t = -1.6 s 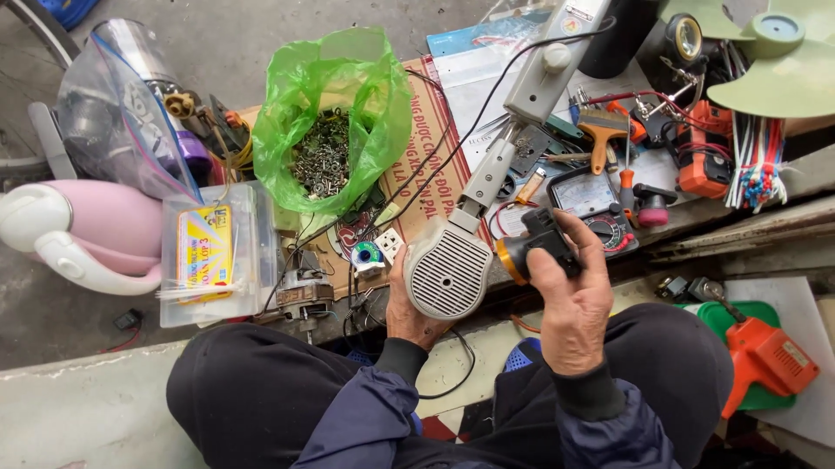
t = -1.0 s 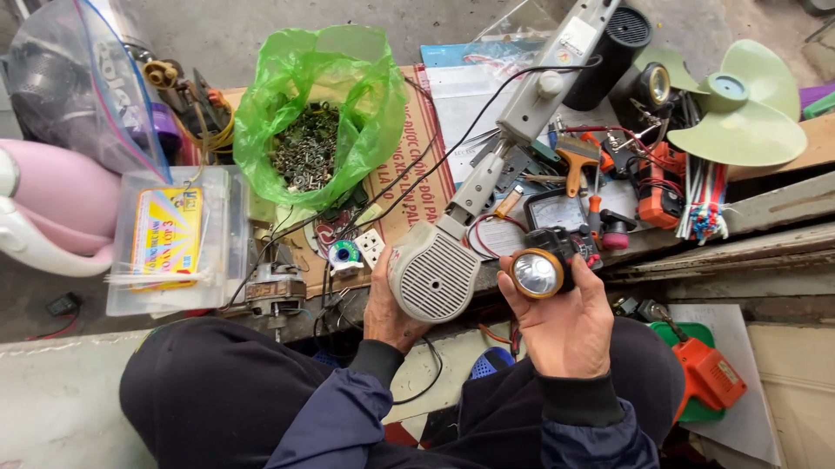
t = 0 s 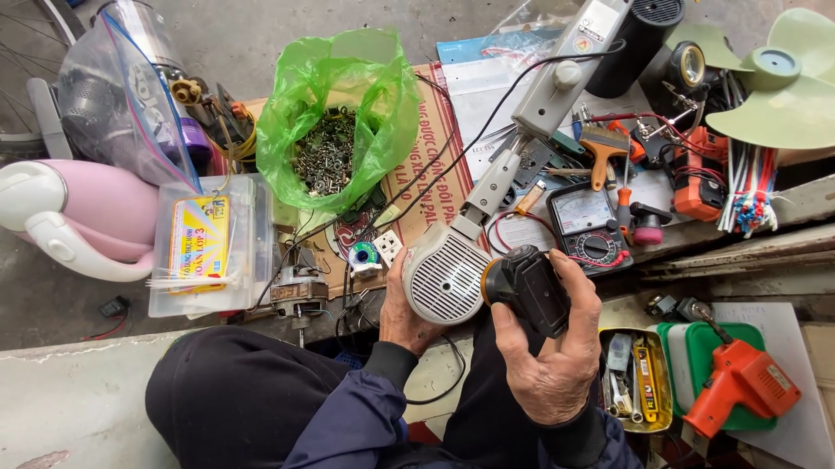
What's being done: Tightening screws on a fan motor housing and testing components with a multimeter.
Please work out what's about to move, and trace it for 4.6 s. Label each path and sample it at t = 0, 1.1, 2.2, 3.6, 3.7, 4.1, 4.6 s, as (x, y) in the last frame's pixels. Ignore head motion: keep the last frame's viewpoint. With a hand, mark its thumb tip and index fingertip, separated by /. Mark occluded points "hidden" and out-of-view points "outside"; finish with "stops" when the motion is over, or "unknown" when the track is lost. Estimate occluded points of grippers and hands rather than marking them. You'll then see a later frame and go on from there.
grey stand fan with vented motor housing: (494, 184) (496, 179) (497, 177) (487, 177) (486, 175) (477, 179) (486, 183)
black headlamp with orange rim: (527, 289) (521, 264) (532, 261) (541, 225) (549, 237) (562, 215) (551, 185)
right hand: (500, 313)/(558, 256) (502, 286)/(549, 237) (514, 281)/(554, 234) (531, 243)/(569, 196) (533, 256)/(574, 210) (550, 239)/(592, 180) (543, 200)/(574, 153)

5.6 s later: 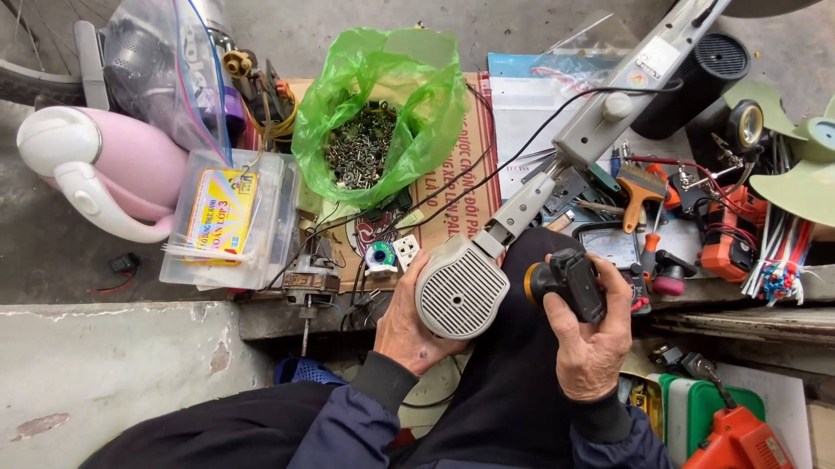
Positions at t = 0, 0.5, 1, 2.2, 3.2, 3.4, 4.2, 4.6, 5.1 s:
black headlamp with orange rim: (566, 284) (538, 329) (531, 342) (540, 336) (543, 330) (542, 331) (544, 333) (546, 334) (541, 353)
left hand: (468, 341)/(429, 255) (479, 327)/(426, 249) (482, 334)/(435, 252) stops
right hand: (553, 303)/(592, 258) (505, 347)/(562, 292) (492, 360)/(550, 302) (502, 357)/(561, 297) (508, 353)/(569, 294) (506, 353)/(568, 292) (508, 353)/(570, 294) (507, 355)/(573, 297) (501, 373)/(566, 314)

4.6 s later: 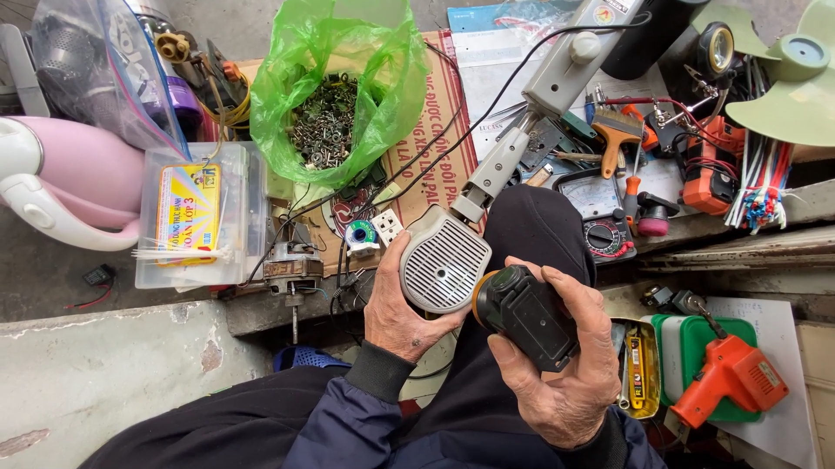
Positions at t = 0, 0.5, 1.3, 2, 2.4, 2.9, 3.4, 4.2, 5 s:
grey stand fan with vented motor housing: (500, 164) (497, 164) (500, 164) (501, 167) (501, 167) (498, 168) (498, 166) (484, 171) (484, 173)
black headlamp with orange rim: (526, 315) (521, 338) (524, 335) (523, 331) (527, 327) (528, 323) (538, 321) (599, 296) (590, 278)
left hand: (465, 313)/(404, 237) (466, 315)/(404, 237) (469, 317)/(404, 236) (475, 321)/(408, 239) (459, 316)/(401, 242) (443, 309)/(399, 234) (443, 308)/(402, 234) (438, 285)/(411, 229) (433, 290)/(402, 240)
right hand: (488, 341)/(550, 273) (482, 363)/(543, 294) (486, 360)/(545, 291) (482, 358)/(543, 287) (488, 351)/(551, 283) (489, 347)/(549, 280) (499, 346)/(562, 276) (559, 316)/(631, 261) (555, 296)/(622, 243)

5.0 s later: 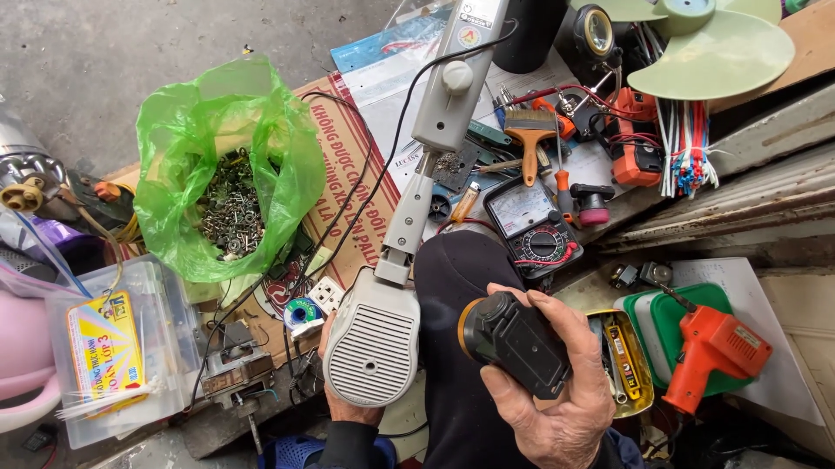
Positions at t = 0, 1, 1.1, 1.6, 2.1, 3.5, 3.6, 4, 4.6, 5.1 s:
grey stand fan with vented motor housing: (410, 214) (415, 216) (418, 213) (419, 216) (414, 225) (415, 217) (414, 218) (410, 217) (395, 223) (393, 219)
black headlamp with orange rim: (514, 343) (496, 355) (468, 367) (415, 324) (417, 363) (451, 463) (452, 463) (477, 435) (539, 363) (535, 330)
left hand: (392, 349)/(342, 311) (392, 354)/(344, 318) (395, 354)/(341, 318) (408, 373)/(329, 335) (318, 360)/(372, 324) (328, 339)/(369, 317) (326, 338)/(368, 315) (326, 339)/(365, 314) (316, 354)/(358, 325) (310, 356)/(358, 325)
right hand: (483, 371)/(536, 296) (470, 388)/(518, 307) (445, 404)/(485, 319) (408, 352)/(423, 290) (405, 392)/(423, 321) outside/(459, 415) outside/(458, 413) (450, 468)/(500, 385) (523, 395)/(569, 319) (521, 358)/(561, 291)

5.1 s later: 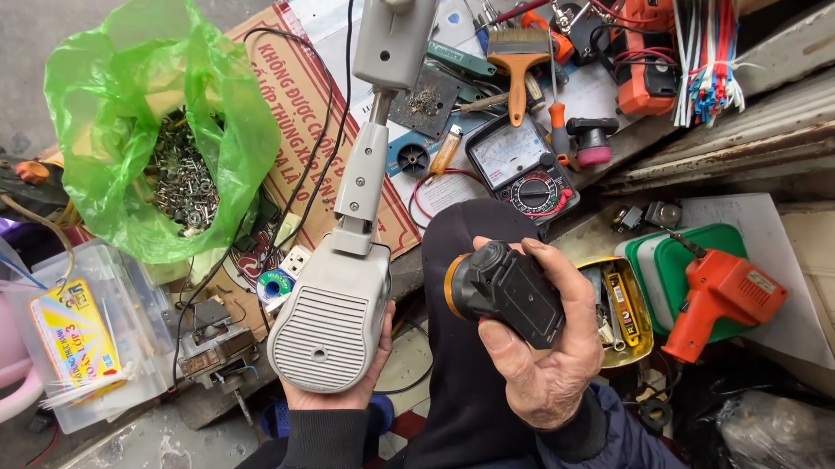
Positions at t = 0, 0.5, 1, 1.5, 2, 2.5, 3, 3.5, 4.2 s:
grey stand fan with vented motor housing: (363, 173) (361, 174) (374, 179) (375, 178) (378, 180) (381, 178) (378, 175) (358, 174) (369, 176)
black headlamp with orange rim: (502, 292) (492, 289) (483, 288) (487, 282) (471, 266) (500, 152) (431, 189) (443, 195) (443, 195)
left hand: (287, 326)/(339, 289) (292, 327)/(339, 289) (300, 331)/(343, 293) (298, 326)/(340, 289) (305, 326)/(342, 291) (316, 335)/(354, 298) (304, 329)/(350, 293) (291, 326)/(340, 289) (246, 376)/(286, 333)
right hand: (485, 325)/(531, 245) (474, 322)/(516, 242) (466, 323)/(504, 242) (472, 316)/(511, 237) (458, 301)/(493, 227) (489, 161)/(512, 122) (429, 209)/(432, 168) (399, 246)/(385, 241) (392, 244)/(386, 253)

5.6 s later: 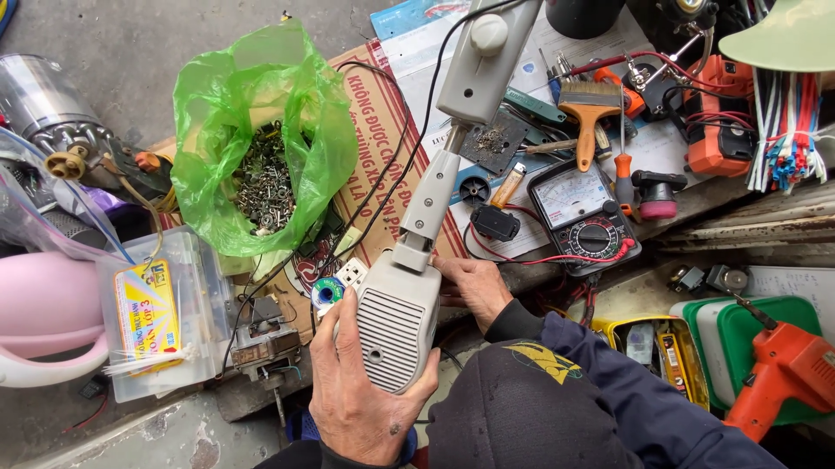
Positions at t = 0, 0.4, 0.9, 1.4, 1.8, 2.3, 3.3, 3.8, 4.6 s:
grey stand fan with vented motor housing: (432, 195) (432, 197) (438, 200) (433, 200) (433, 200) (433, 202) (443, 201) (457, 206) (435, 200)
left hand: (432, 360)/(346, 293) (427, 363)/(341, 298) (442, 366)/(351, 306) (437, 377)/(343, 315) (426, 367)/(337, 298) (429, 370)/(341, 303) (449, 369)/(353, 320) (409, 347)/(349, 307) unknown
right hand: (437, 259)/(429, 272) (439, 262)/(430, 270) (441, 264)/(432, 276) (440, 263)/(434, 275) (445, 262)/(435, 272) (444, 263)/(434, 271) (449, 269)/(439, 272) (460, 273)/(450, 273) (446, 278)/(438, 266)

